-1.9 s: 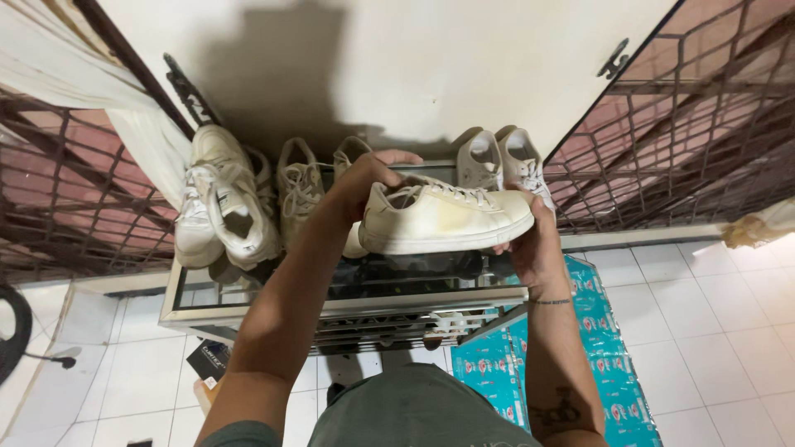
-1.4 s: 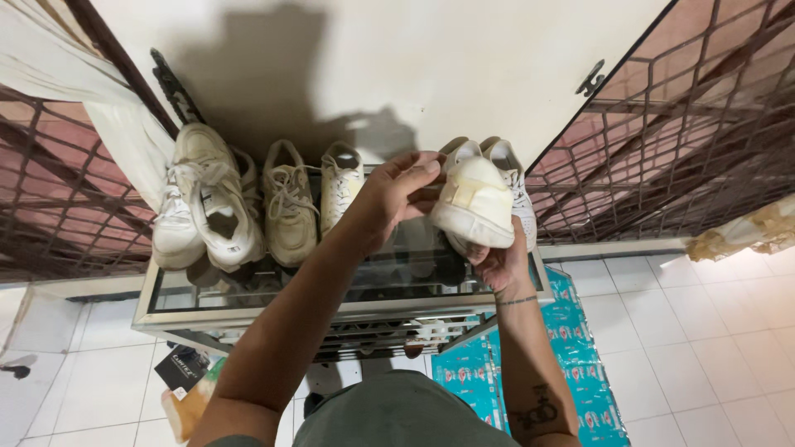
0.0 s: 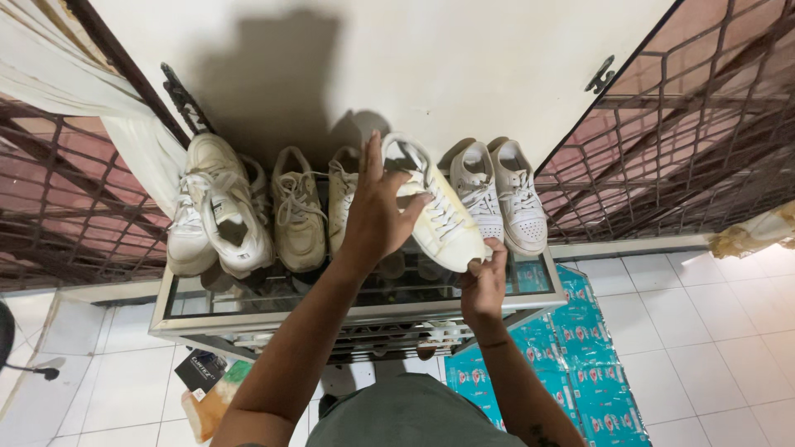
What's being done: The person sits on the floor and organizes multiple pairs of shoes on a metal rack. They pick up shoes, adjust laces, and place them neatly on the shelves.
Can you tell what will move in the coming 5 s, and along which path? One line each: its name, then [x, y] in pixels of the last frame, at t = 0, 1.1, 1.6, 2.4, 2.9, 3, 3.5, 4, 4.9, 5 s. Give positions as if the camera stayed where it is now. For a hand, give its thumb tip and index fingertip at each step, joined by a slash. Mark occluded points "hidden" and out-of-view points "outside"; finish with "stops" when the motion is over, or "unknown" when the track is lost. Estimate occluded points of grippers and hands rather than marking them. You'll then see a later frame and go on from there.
pale yellow sneaker: [435, 209] [403, 207] [407, 197] stops
chunky cream and white sneaker: [229, 206] [229, 206] [199, 199] [326, 225] [406, 284] [412, 281] [438, 267] [419, 248] [567, 315] [580, 320]
left hand: [429, 203]/[411, 184] [304, 225]/[282, 209] [230, 247]/[210, 246] [258, 277]/[247, 272] [323, 288]/[339, 284] [333, 280]/[349, 275] [376, 258]/[375, 224] [395, 246]/[353, 201] [525, 312]/[500, 269] [544, 330]/[510, 285]
right hand: [474, 265]/[483, 237] [393, 249]/[413, 228] [337, 249]/[348, 234] [422, 227]/[397, 216] [460, 278]/[455, 264] [463, 281]/[459, 267] [485, 278]/[481, 264] [474, 273]/[473, 256] [625, 355]/[624, 330] [638, 361]/[636, 335]

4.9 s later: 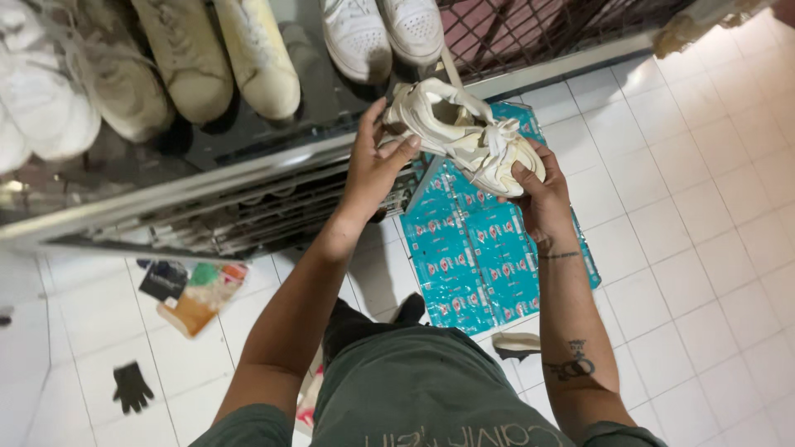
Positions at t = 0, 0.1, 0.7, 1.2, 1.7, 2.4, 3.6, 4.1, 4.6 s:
chunky cream and white sneaker: [465, 139] [483, 144] [418, 169] [416, 181] [411, 188] [421, 185] [454, 211] [483, 255] [409, 197]
left hand: [413, 139]/[386, 99] [435, 156]/[400, 117] [444, 200]/[398, 168] [430, 213]/[391, 180] [424, 208]/[388, 182] [440, 215]/[409, 178] [447, 244]/[454, 210] [468, 282]/[479, 248] [409, 234]/[411, 190]
right hand: [515, 163]/[520, 142] [530, 168]/[533, 146] [467, 205]/[456, 185] [446, 218]/[434, 208] [447, 220]/[434, 214] [453, 217]/[442, 212] [450, 251]/[451, 240] [464, 290]/[468, 278] [417, 240]/[421, 225]

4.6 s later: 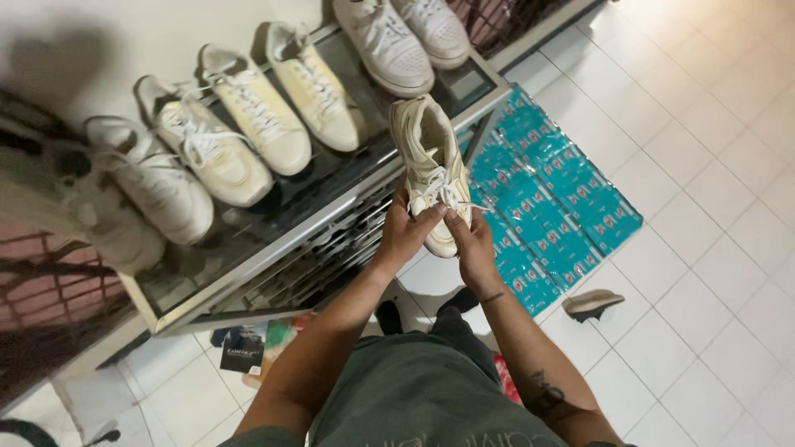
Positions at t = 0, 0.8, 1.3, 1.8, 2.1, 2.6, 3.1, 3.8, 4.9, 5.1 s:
pale yellow sneaker: [316, 89] [316, 89] [280, 74] [298, 53] [284, 66] stops
pale yellow sneaker: [257, 109] [257, 109] [257, 109] [257, 109] [216, 105] [224, 111] [255, 92] [231, 90] stops
chunky cream and white sneaker: [431, 173] [216, 191] [209, 165] [158, 169] [114, 179] [74, 170] [82, 165] [126, 130] [140, 123] [144, 124]
white sneaker: [109, 217] [109, 217] [109, 217] [109, 217] [109, 217] [109, 217] [109, 217] [109, 217] [89, 220] [99, 221]
left hand: [444, 206]/[429, 168] [243, 208]/[254, 192] [234, 209]/[239, 197] [192, 217]/[203, 206] [159, 220]/[173, 212] [140, 208]/[165, 192] [158, 199]/[179, 181] [202, 166]/[196, 143] [118, 238]/[26, 246] [117, 241]/[40, 247]
right hand: [452, 213]/[450, 200] [317, 181]/[319, 165] [309, 151]/[297, 97] [322, 127]/[314, 82] [242, 172]/[227, 127] [250, 182]/[240, 134] [278, 168]/[282, 128] [250, 177]/[254, 135] [230, 136]/[246, 119] [226, 135]/[248, 111]

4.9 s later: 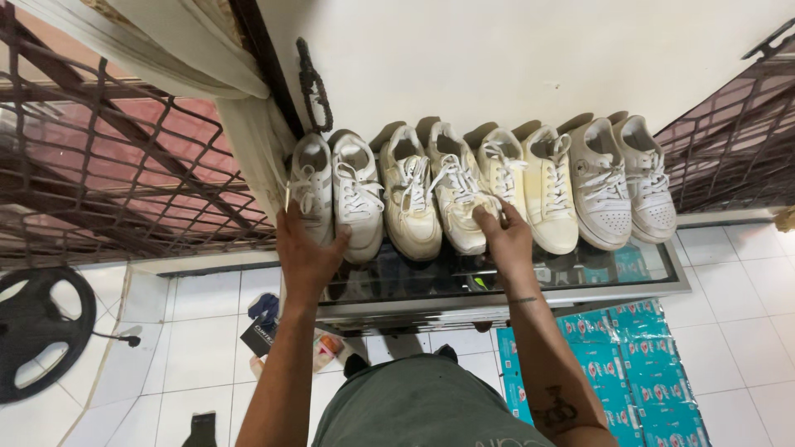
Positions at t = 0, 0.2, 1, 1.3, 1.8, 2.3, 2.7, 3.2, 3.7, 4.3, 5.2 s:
chunky cream and white sneaker: [460, 189] [460, 190] [455, 184] [450, 185] [448, 188] [442, 186] [424, 193] stops
white sneaker: [311, 189] [315, 193] [319, 191] [312, 192] [310, 194] [312, 195] [325, 192] [315, 170] [303, 181] [298, 172] [309, 162]
white sneaker: [356, 197] [356, 197] [356, 197] [356, 197] [356, 197] [356, 197] [356, 197] [356, 186] [347, 172] [344, 170] [353, 169]
left hand: [347, 231]/[291, 200] [347, 233]/[295, 204] [343, 244]/[289, 210] [331, 244]/[283, 210] [325, 246]/[281, 210] [326, 251]/[286, 209] [317, 215]/[280, 179] [349, 208]/[325, 166] [364, 226]/[328, 193] [361, 219]/[322, 186] [351, 227]/[305, 196]
right hand: [479, 213]/[487, 201] [475, 210]/[492, 196] [442, 243]/[483, 195] [435, 239]/[477, 199] [434, 241]/[472, 207] [434, 238]/[472, 203] [389, 200]/[397, 175] [339, 172]/[343, 161] [331, 171]/[336, 160] [334, 168]/[328, 153] [339, 166]/[330, 142]

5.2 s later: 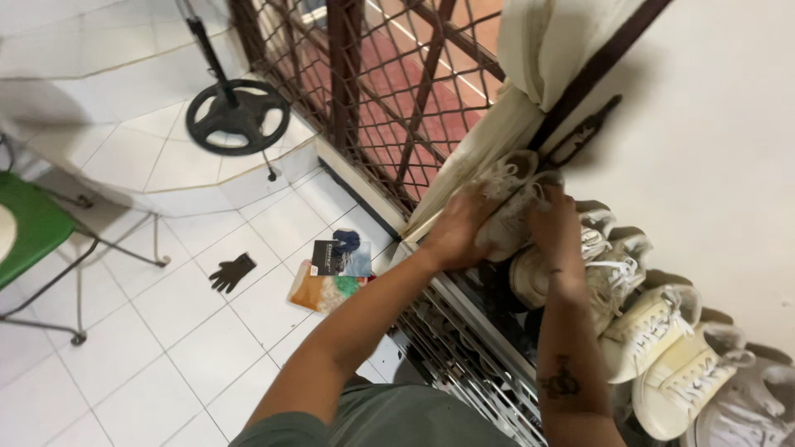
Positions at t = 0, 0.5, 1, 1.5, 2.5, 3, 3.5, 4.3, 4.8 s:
white sneaker: [497, 184] [486, 209] [484, 207] [484, 207] hidden hidden hidden hidden hidden
white sneaker: [519, 219] [523, 229] [514, 235] [514, 235] hidden hidden hidden hidden hidden
left hand: [495, 247]/[492, 196] [452, 248]/[448, 206] [423, 269]/[428, 242] [384, 329]/[384, 309] [381, 364]/[382, 368] [374, 400]/[375, 400] [382, 368]/[385, 364] [396, 375]/[400, 372] [395, 373]/[399, 370]
right hand: [533, 203]/[543, 184] [476, 248]/[505, 223] [456, 307]/[484, 283] [422, 365]/[433, 353] [395, 385]/[400, 384] [399, 431]/[407, 428] [409, 429]/[413, 425] [405, 413]/[410, 409] [401, 418]/[407, 412]

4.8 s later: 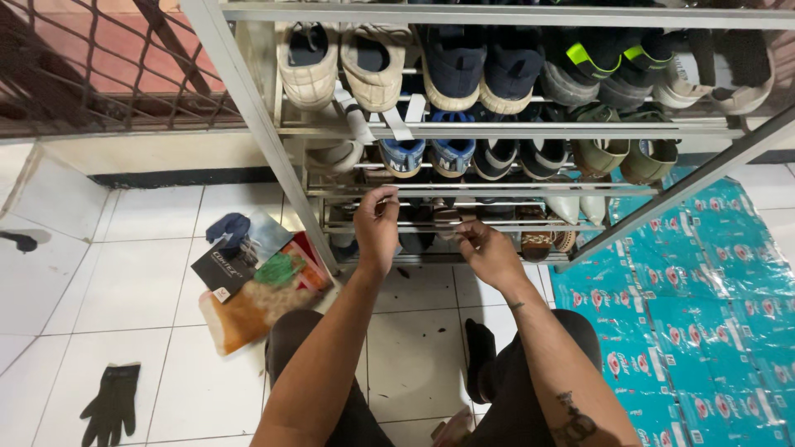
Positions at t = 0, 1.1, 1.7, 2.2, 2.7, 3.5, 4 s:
blue running shoe: [401, 149] [401, 149] [408, 133] [402, 130] [414, 153] [402, 141] [406, 147]
left hand: [394, 197]/[395, 190] [437, 183]/[431, 154] [450, 173]/[456, 148] [425, 165]/[419, 132] [410, 178]/[414, 162] [418, 169]/[415, 162] [423, 179]/[408, 151]
right hand: [462, 240]/[460, 229] [489, 202]/[490, 194] [490, 210]/[489, 203] [503, 210]/[500, 205] [499, 207]/[497, 206] [449, 168]/[450, 172] [442, 170]/[461, 141]

